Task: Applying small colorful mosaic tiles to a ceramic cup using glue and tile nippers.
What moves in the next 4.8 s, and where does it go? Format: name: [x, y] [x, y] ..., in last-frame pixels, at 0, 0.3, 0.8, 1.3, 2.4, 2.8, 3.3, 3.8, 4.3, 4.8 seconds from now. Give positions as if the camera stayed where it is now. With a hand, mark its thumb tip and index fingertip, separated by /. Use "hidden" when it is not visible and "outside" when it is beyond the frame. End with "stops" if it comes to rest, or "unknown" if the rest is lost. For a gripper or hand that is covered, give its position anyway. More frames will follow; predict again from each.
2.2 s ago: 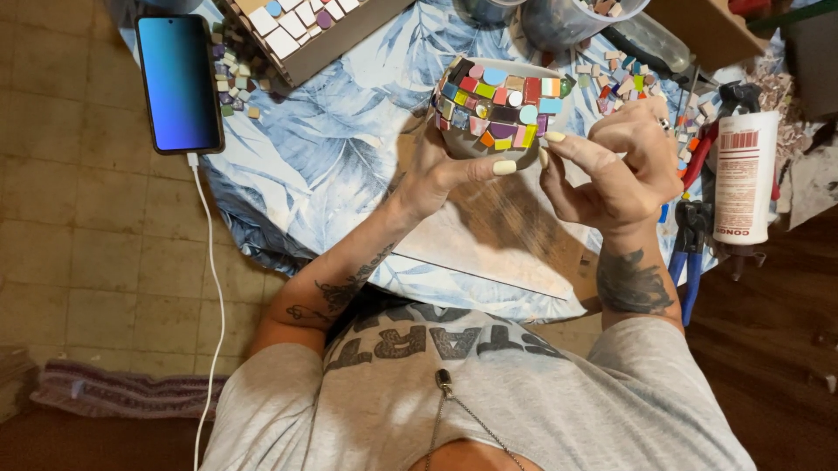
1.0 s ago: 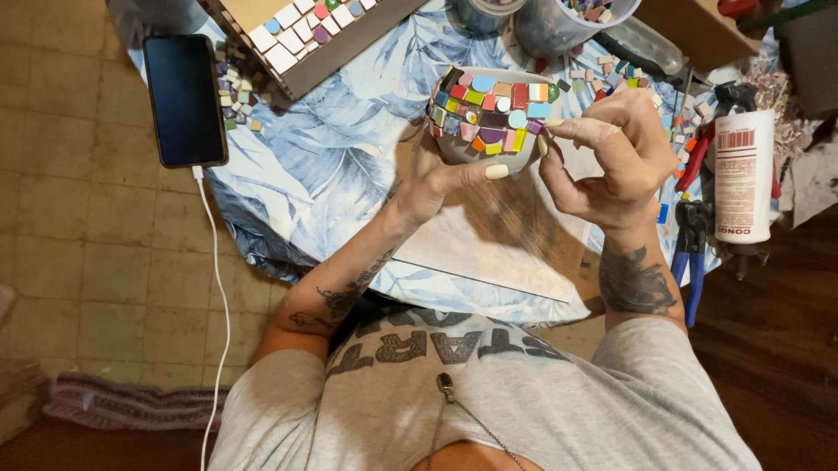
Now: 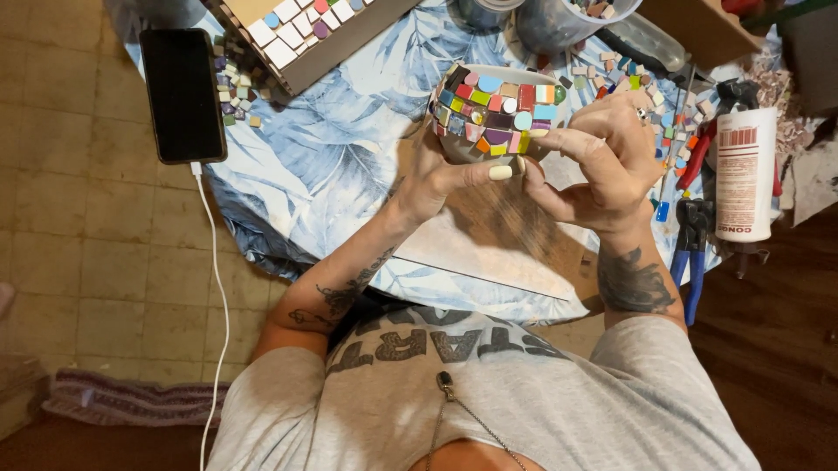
left hand: [515, 167]/[501, 96] [514, 168]/[500, 97] [515, 167]/[505, 97] [519, 164]/[511, 99] [506, 176]/[507, 108] [506, 176]/[508, 107] [512, 175]/[508, 104] [517, 170]/[509, 101] [517, 170]/[507, 93] [518, 177]/[515, 109]
right hand: [527, 149]/[542, 137] [528, 146]/[540, 139] [526, 151]/[541, 136] [527, 151]/[542, 138] [546, 138]/[564, 126] [563, 148]/[566, 137] [540, 164]/[537, 161] [544, 160]/[530, 160] [542, 160]/[532, 159] [561, 160]/[558, 160]

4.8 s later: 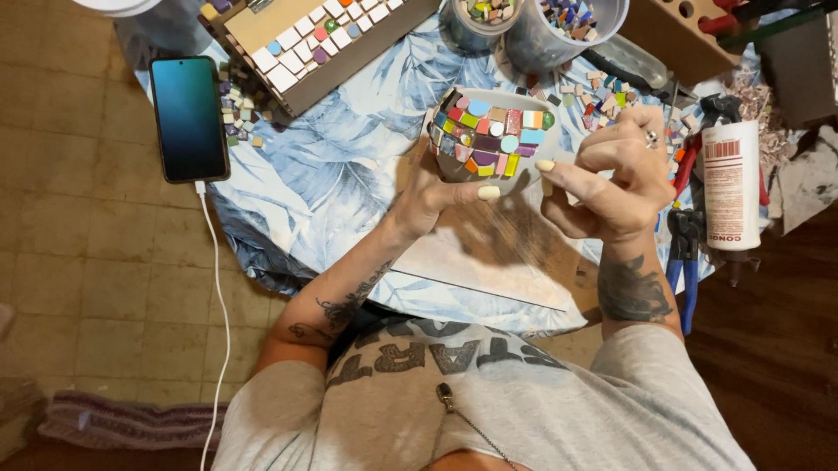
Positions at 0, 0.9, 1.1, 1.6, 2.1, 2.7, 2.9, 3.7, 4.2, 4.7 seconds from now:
ceramic cup with mosaic tiles: [490, 136] [500, 143] [500, 144] [498, 148] [503, 151] [504, 152] [500, 145] [504, 150] [504, 152] [500, 146]
left hand: [507, 190]/[502, 126] [509, 202]/[512, 144] [511, 201]/[512, 144] [489, 213]/[509, 164] [489, 221]/[510, 158] [491, 223]/[511, 155] [489, 211]/[507, 158] [501, 209]/[503, 152] [506, 210]/[508, 156] [495, 201]/[496, 144]
right hand: [546, 173]/[544, 174] [547, 187]/[541, 183] [549, 184]/[545, 184] [607, 273]/[603, 233] [601, 260]/[553, 210] [624, 237]/[591, 216] [610, 208]/[614, 197] [536, 187]/[548, 192] [538, 196]/[544, 198] [533, 202]/[536, 199]

